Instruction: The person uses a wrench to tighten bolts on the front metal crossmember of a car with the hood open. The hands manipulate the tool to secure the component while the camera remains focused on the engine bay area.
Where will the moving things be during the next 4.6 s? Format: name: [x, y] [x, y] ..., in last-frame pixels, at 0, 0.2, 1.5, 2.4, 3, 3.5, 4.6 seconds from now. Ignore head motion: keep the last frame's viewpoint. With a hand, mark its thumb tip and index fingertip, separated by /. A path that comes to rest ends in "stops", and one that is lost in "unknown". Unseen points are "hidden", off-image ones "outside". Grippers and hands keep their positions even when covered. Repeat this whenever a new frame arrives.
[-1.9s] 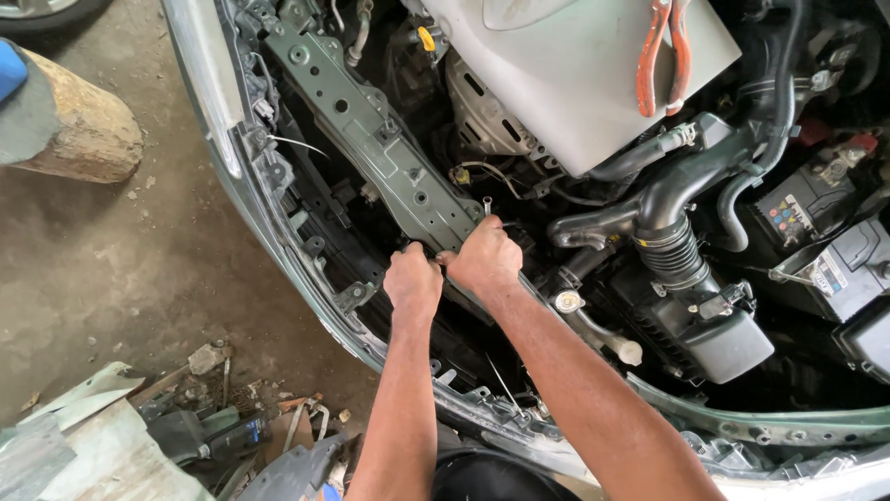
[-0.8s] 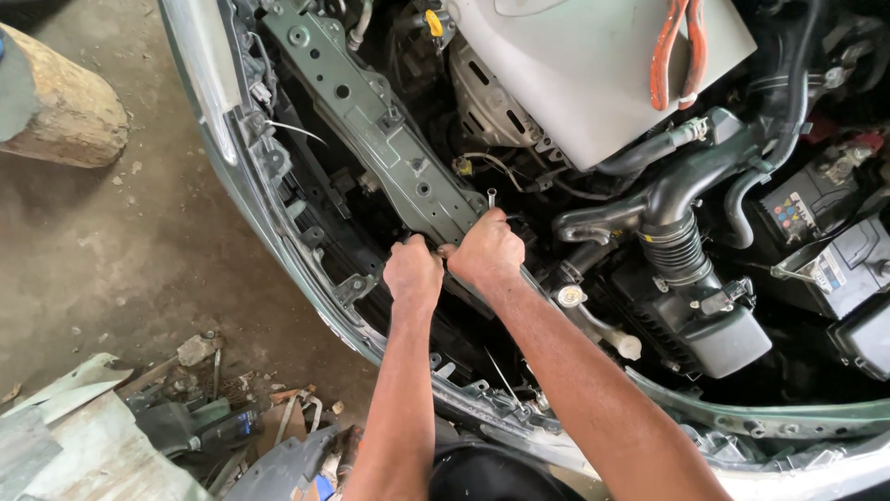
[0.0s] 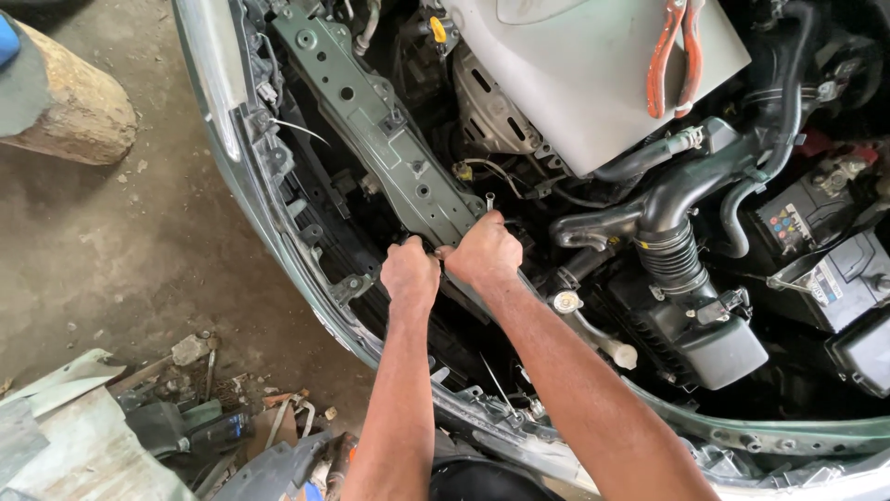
left hand: [435, 252]/[419, 249] [435, 250]/[419, 247] [437, 256]/[429, 254] [437, 264]/[423, 252] [418, 256]/[422, 243] [400, 234]/[413, 244] [441, 261]/[422, 248]

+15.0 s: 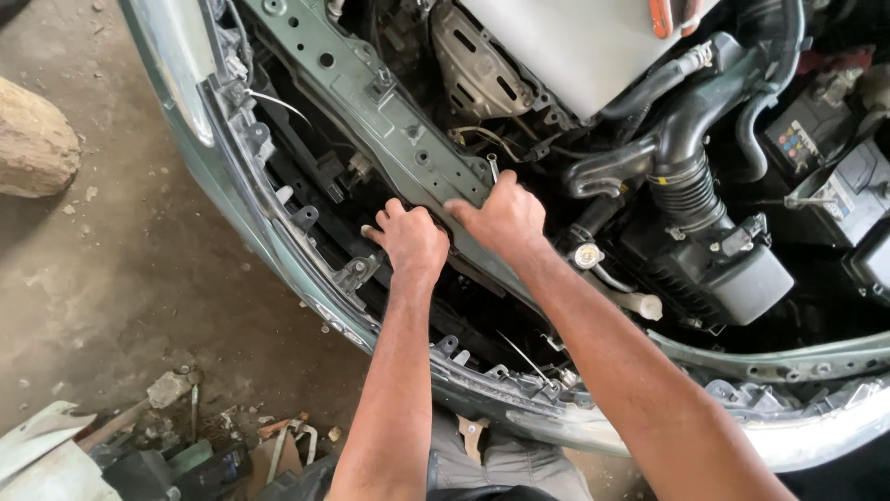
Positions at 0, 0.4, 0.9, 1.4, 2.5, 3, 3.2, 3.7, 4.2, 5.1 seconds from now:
small silver wrench: [494, 170] [521, 157] [511, 135] [467, 155] [466, 159] stops
right hand: [449, 207]/[502, 188] [522, 172]/[525, 174] [500, 142]/[494, 147] [448, 209]/[482, 164] [442, 212]/[487, 146] stops

